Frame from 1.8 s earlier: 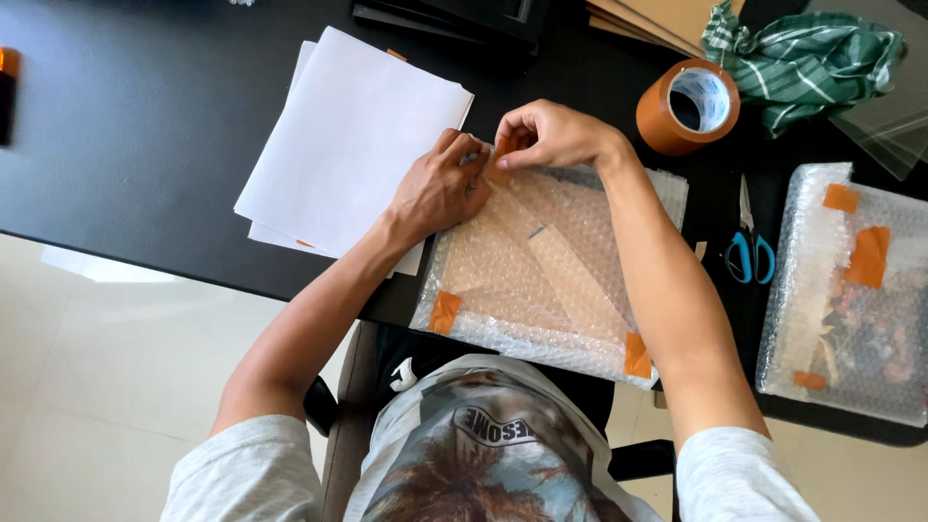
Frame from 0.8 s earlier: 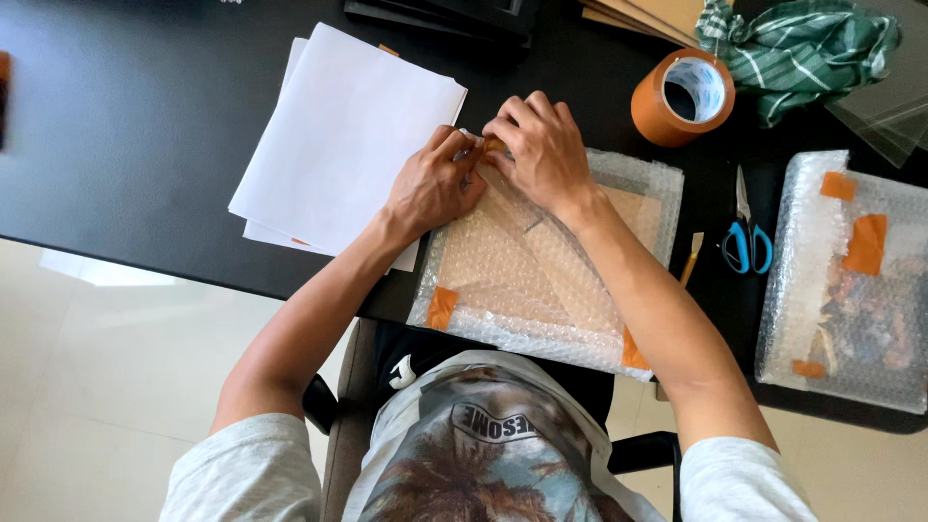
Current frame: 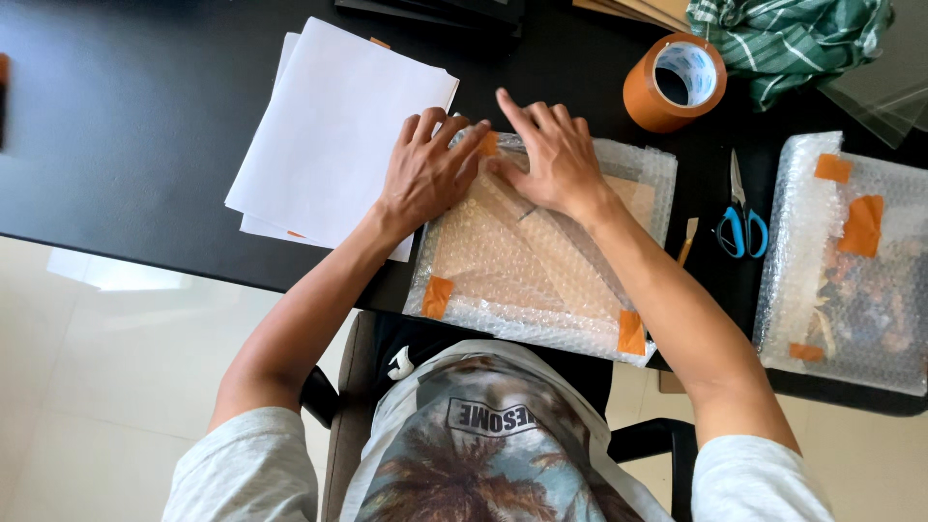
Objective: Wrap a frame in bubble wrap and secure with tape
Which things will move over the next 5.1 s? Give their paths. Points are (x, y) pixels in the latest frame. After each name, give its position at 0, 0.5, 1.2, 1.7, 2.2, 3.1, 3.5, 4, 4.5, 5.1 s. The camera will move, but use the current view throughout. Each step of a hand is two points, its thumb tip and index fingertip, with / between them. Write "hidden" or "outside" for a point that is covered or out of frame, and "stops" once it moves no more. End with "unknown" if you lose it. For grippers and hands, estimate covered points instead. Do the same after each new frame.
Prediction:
roll of orange tape: (674, 83) (674, 83) (680, 81) (690, 89) (683, 110) (697, 94) (686, 104) (677, 114) (685, 103) (675, 88)
left hand: (473, 151)/(486, 125) (497, 135)/(493, 131) (510, 158)/(537, 96) (674, 189)/(644, 58) (631, 169)/(635, 90) (669, 166)/(674, 114) (663, 118)/(653, 112) (682, 103)/(660, 108) (699, 84)/(685, 68) (726, 1)/(719, 17)
right hand: (499, 169)/(501, 98) (552, 168)/(551, 132) (655, 117)/(682, 77) (685, 144)/(686, 134) (709, 188)/(882, 110) (655, 146)/(754, 119) (644, 162)/(743, 129) (634, 158)/(728, 125) (642, 128)/(733, 97) (639, 90)/(683, 79)

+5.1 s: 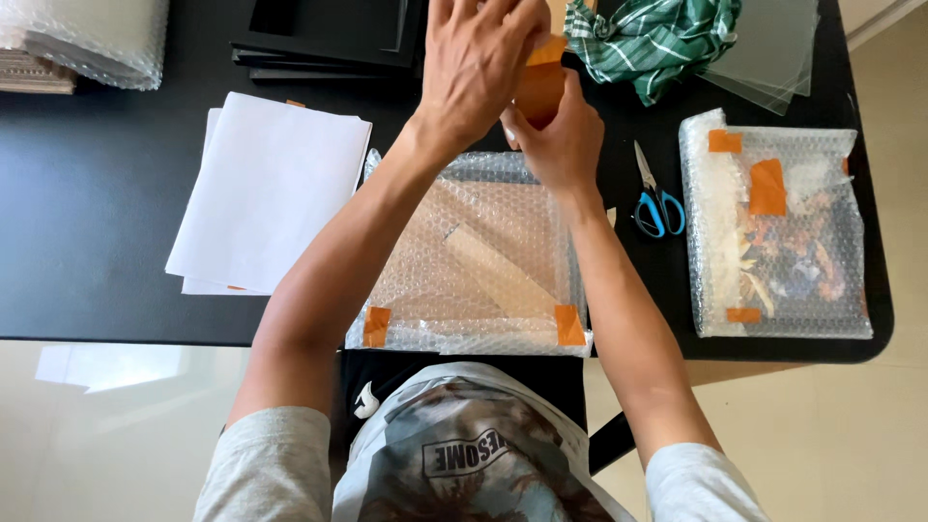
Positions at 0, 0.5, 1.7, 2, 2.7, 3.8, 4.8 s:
roll of orange tape: (534, 94) (518, 117) (515, 124) (513, 121) (513, 125) (532, 61) (532, 61)
blue-handled scissors: (654, 196) (654, 196) (649, 99) (628, 115) (581, 103) (572, 106) hidden
piece of orange tape: hidden hidden hidden hidden hidden (528, 46) (600, 135)
left hand: (530, 16)/(529, 29) (535, 61)/(532, 53) (530, 67)/(527, 66) (526, 64)/(523, 63) (527, 64)/(524, 66) (527, 36)/(524, 34) (601, 139)/(629, 58)
right hand: (497, 100)/(540, 85) (564, 135)/(595, 98) (623, 138)/(634, 88) (619, 158)/(625, 101) (562, 145)/(573, 78) (564, 151)/(581, 100) (602, 139)/(608, 137)

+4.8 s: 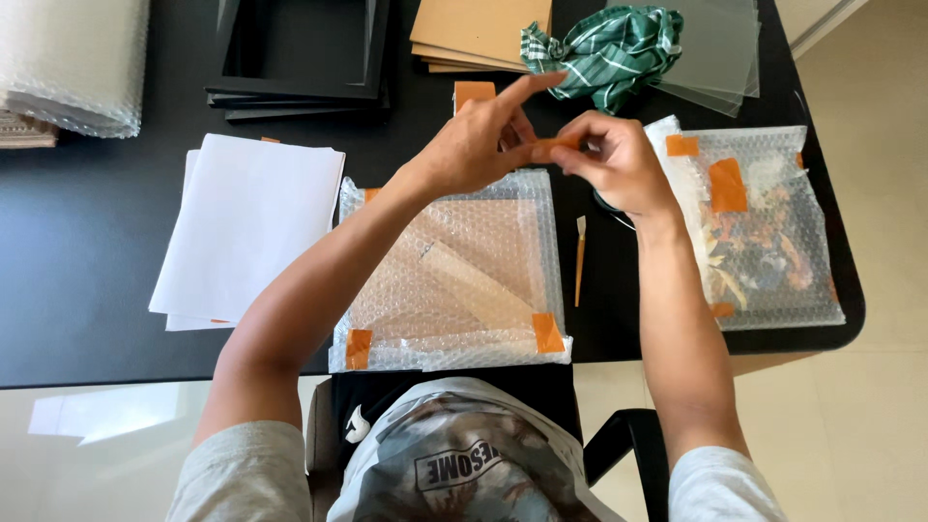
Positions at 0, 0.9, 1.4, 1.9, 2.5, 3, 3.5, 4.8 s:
piece of orange tape: (548, 149) (586, 116) (561, 107) (523, 143) (532, 170) (519, 158) (525, 153) (521, 121)
left hand: (548, 153)/(563, 79) (501, 177)/(486, 175) (508, 184)/(502, 180) (509, 203)/(507, 201) (512, 226)/(509, 202) (511, 225)/(507, 207) (509, 221)/(507, 200) (510, 221)/(509, 199)
right hand: (551, 152)/(556, 150) (534, 188)/(587, 122) (537, 185)/(565, 112) (534, 192)/(528, 151) (534, 215)/(536, 177) (527, 166)/(528, 157) (523, 171)/(527, 126) (533, 131)/(524, 130)

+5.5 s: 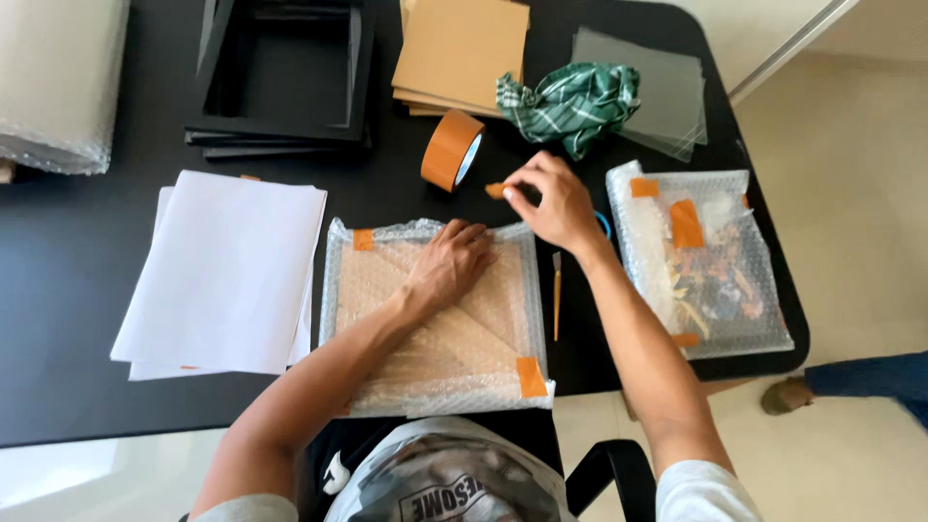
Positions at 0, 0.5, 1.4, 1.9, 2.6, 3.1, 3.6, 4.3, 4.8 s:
bubble-wrapped husky picture frame: (434, 319) (434, 320) (436, 317) (436, 318) (438, 318) (437, 318) (435, 288) (672, 142) (410, 135)
piece of orange tape: (362, 239) (362, 239) (362, 239) (362, 239) (362, 239) (362, 239) (312, 230) hidden hidden
piece of orange tape: (496, 190) (498, 211) (495, 231) (495, 236) (503, 241) (503, 241) (506, 203) hidden hidden
left hand: (492, 259)/(492, 242) (493, 258)/(493, 241) (494, 255)/(493, 235) (495, 256)/(488, 238) (490, 253)/(493, 239) (501, 272)/(498, 228) (515, 236)/(488, 195) (336, 255)/(425, 154) (354, 172)/(330, 134)
right hand: (508, 191)/(509, 186) (507, 208)/(502, 212) (505, 232)/(505, 236) (502, 251)/(494, 243) (500, 280)/(496, 267) (539, 304)/(538, 291) (519, 310)/(518, 286) (636, 250)/(739, 263) (466, 300)/(475, 226)

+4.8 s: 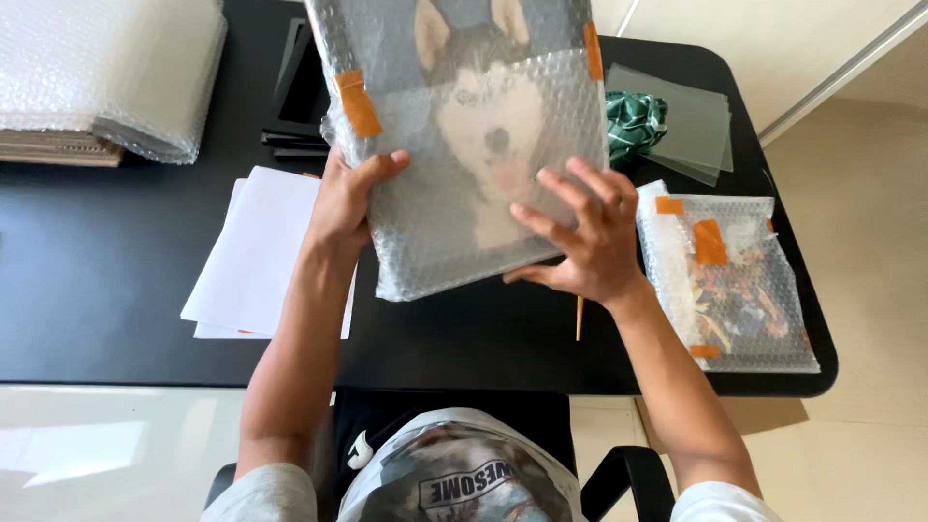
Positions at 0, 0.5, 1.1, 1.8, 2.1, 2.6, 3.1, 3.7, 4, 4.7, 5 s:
bubble-wrapped husky picture frame: (464, 123) (499, 177) (492, 202) (666, 243) (746, 277) (627, 270) (596, 253) (703, 270) (714, 275) (724, 281) (728, 276)
bubble-wrapped colorful picture frame: (728, 281) (728, 281) (728, 281) (728, 281) (728, 281) (728, 281) (884, 301) hidden hidden hidden hidden
left hand: (416, 151)/(398, 121) (424, 203)/(412, 170) (392, 159)/(398, 172) (620, 172)/(603, 187) (679, 233)/(660, 232) (583, 208)/(573, 217) (570, 195)/(560, 207) (660, 220)/(643, 228) (684, 244)/(652, 250) (679, 257)/(655, 256) (584, 251)/(586, 241)
right hand: (499, 273)/(513, 203) (634, 176)/(609, 150) (597, 192)/(593, 183) (753, 285)/(797, 267) (877, 283)/(865, 283) (745, 310)/(731, 315) (791, 304)/(794, 302) (828, 297)/(826, 304) (830, 300)/(829, 305) (785, 285)/(814, 268) (618, 275)/(626, 261)

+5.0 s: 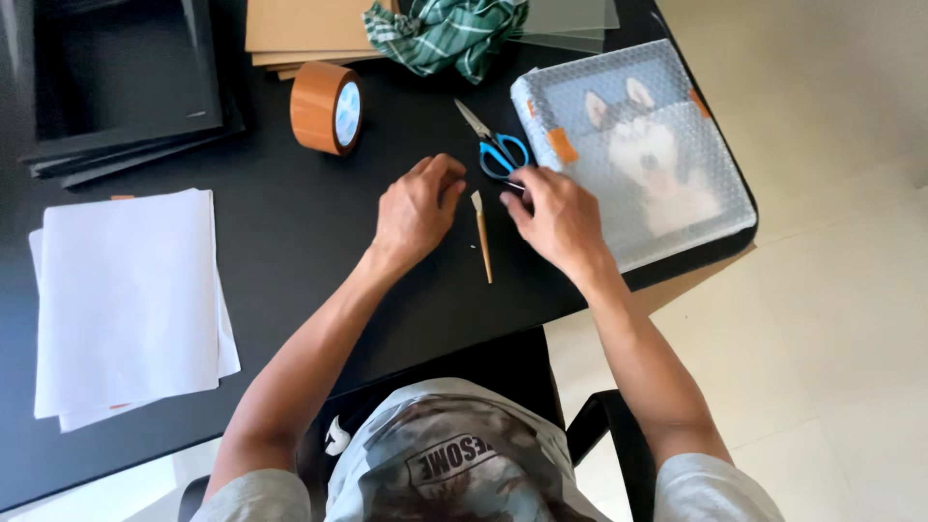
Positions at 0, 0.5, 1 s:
blue-handled scissors: (493, 142) (493, 142) (408, 141)
small wooden-handled brush: (481, 236) (445, 195) (408, 154)
left hand: (460, 186)/(459, 173) (391, 219)/(383, 215) (334, 139)/(293, 91)
right hand: (507, 200)/(510, 182) (481, 155)/(492, 149) (408, 160)/(411, 154)

